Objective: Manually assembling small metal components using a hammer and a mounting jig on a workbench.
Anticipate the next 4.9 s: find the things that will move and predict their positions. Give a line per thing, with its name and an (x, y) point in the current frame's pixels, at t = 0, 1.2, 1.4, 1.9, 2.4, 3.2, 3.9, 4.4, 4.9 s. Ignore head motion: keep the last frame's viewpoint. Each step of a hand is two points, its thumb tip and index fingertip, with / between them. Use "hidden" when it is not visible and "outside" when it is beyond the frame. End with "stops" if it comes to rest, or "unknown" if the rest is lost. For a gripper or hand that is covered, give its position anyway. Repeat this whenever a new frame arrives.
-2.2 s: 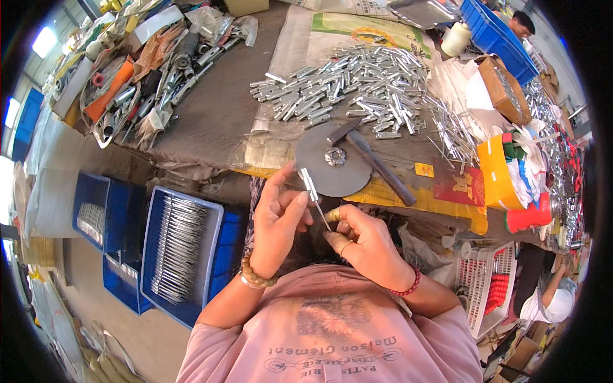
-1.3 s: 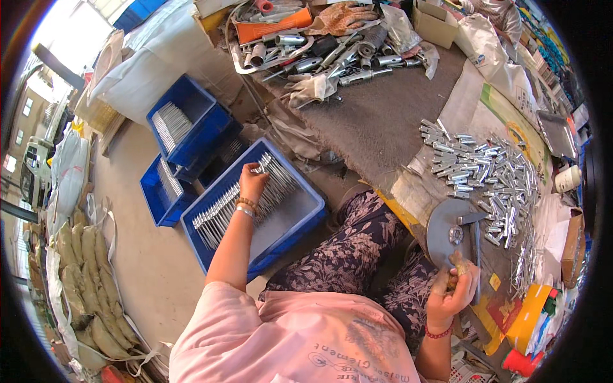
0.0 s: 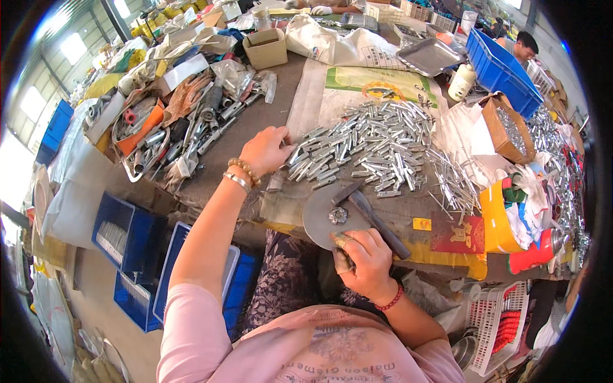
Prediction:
short silver socket sleeve: hidden hidden hidden (336, 211) (320, 234) stops
left hand: (290, 147)/(283, 145) (305, 213)/(313, 194) (321, 231)/(338, 217) (326, 213)/(329, 187) (309, 231)/(322, 222) (316, 237)/(316, 229) stops
right hand: (340, 252)/(334, 237) (412, 206)/(413, 189) (366, 232)/(369, 218) (362, 240)/(359, 237) (361, 243)/(362, 240) (357, 236)/(355, 234) (421, 197)/(422, 190) stops

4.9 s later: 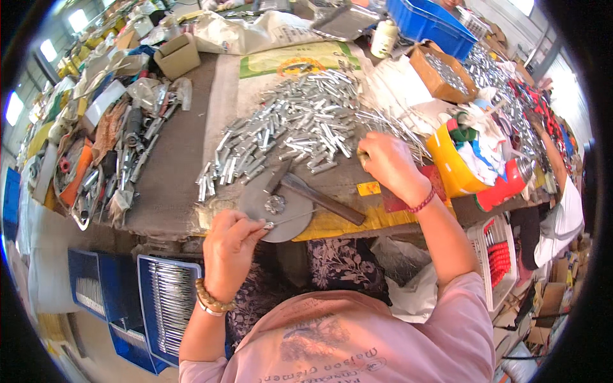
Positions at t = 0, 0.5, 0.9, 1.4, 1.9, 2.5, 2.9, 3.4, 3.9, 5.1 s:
hammer with dark handle: (315, 195) (315, 195) (315, 195) (305, 189) (290, 222) (305, 206) (302, 194) (321, 204) stops
short silver socket sleeve: (268, 226) (273, 223) (273, 223) (274, 222) (270, 222) (271, 221) (270, 218) (270, 220) (272, 217) (270, 266)
thin metal rod: (295, 217) (290, 217) (293, 217) (297, 216) (313, 213) (300, 218) (297, 218) (294, 220) (287, 215) (280, 269)
left hand: (261, 233)/(258, 226) (265, 230)/(262, 223) (267, 231)/(264, 224) (268, 229)/(263, 221) (263, 230)/(260, 223) (262, 230)/(260, 221) (260, 232)/(270, 214) (260, 232)/(268, 216) (263, 230)/(265, 218) (264, 274)/(264, 256)
right hand: (367, 159)/(366, 154) (303, 216)/(301, 209) (286, 221)/(284, 215) (318, 201)/(310, 180) (330, 239)/(296, 221) (331, 223)/(310, 198) (319, 205)/(308, 185) (320, 223)/(317, 219) (291, 220)/(290, 214) (291, 280)/(284, 269)

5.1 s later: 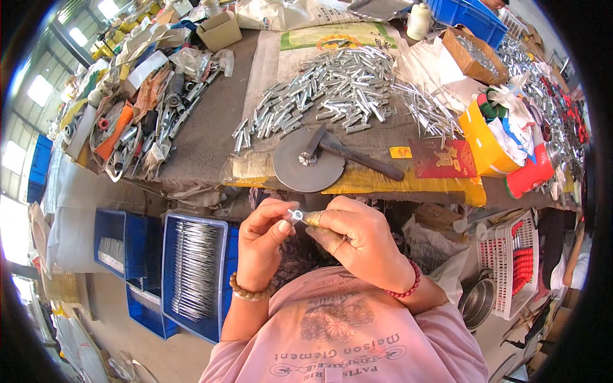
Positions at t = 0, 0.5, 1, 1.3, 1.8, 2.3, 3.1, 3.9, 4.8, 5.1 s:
hammer with dark handle: (351, 155) (351, 155) (351, 155) (351, 155) (351, 155) (351, 155) (339, 154) (319, 165) (345, 152) (345, 152)
short silver socket sleeve: (296, 216) (292, 220) (294, 216) (296, 216) (300, 213) (290, 179) (298, 174) (296, 175) (299, 181) (290, 188)
thin metal rod: (306, 220) (302, 224) (331, 204) (332, 203) (330, 205) (320, 174) (325, 172) (318, 173) (315, 208) (307, 218)
left hand: (289, 224)/(291, 206) (286, 229)/(287, 217) (288, 224)/(288, 211) (293, 224)/(293, 211) (291, 218)/(293, 205) (282, 187)/(286, 175) (290, 180)/(287, 171) (291, 185)/(289, 173) (286, 198)/(275, 172) (294, 202)/(273, 176)
right hand: (315, 232)/(310, 219) (308, 235)/(305, 223) (340, 204)/(340, 192) (338, 205)/(339, 194) (332, 208)/(334, 198) (330, 175)/(334, 168) (355, 170)/(344, 146) (355, 186)/(327, 165) (325, 232)/(322, 216) (319, 241)/(313, 220)

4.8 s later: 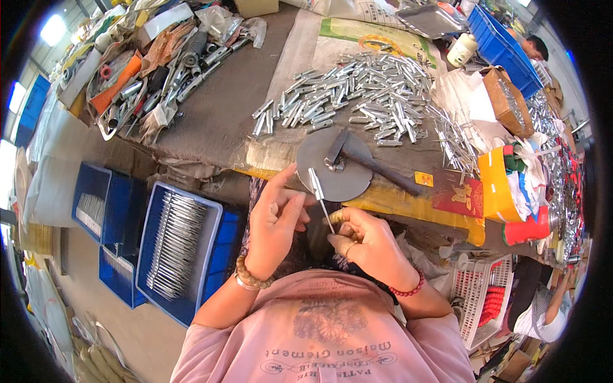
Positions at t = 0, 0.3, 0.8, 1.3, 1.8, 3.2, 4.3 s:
short silver socket sleeve: (315, 183) (305, 188) (176, 213) (170, 205) hidden hidden hidden
thin metal rod: (327, 214) (316, 224) (192, 222) (187, 212) hidden hidden hidden
short silver socket sleeve: hidden hidden hidden hidden hidden (306, 171) (270, 147)
thin metal rod: hidden hidden hidden hidden hidden (428, 168) (313, 180)
left hand: (298, 198)/(291, 166) (308, 206)/(288, 171) (185, 213)/(175, 209) (172, 205)/(162, 207) (244, 137)/(240, 116) (297, 176)/(299, 165) (285, 184)/(285, 179)
right hand: (331, 242)/(331, 223) (323, 249)/(321, 227) (376, 195)/(372, 178) (377, 196)/(374, 181) (359, 209)/(353, 194) (435, 172)/(432, 160) (372, 184)/(372, 162)

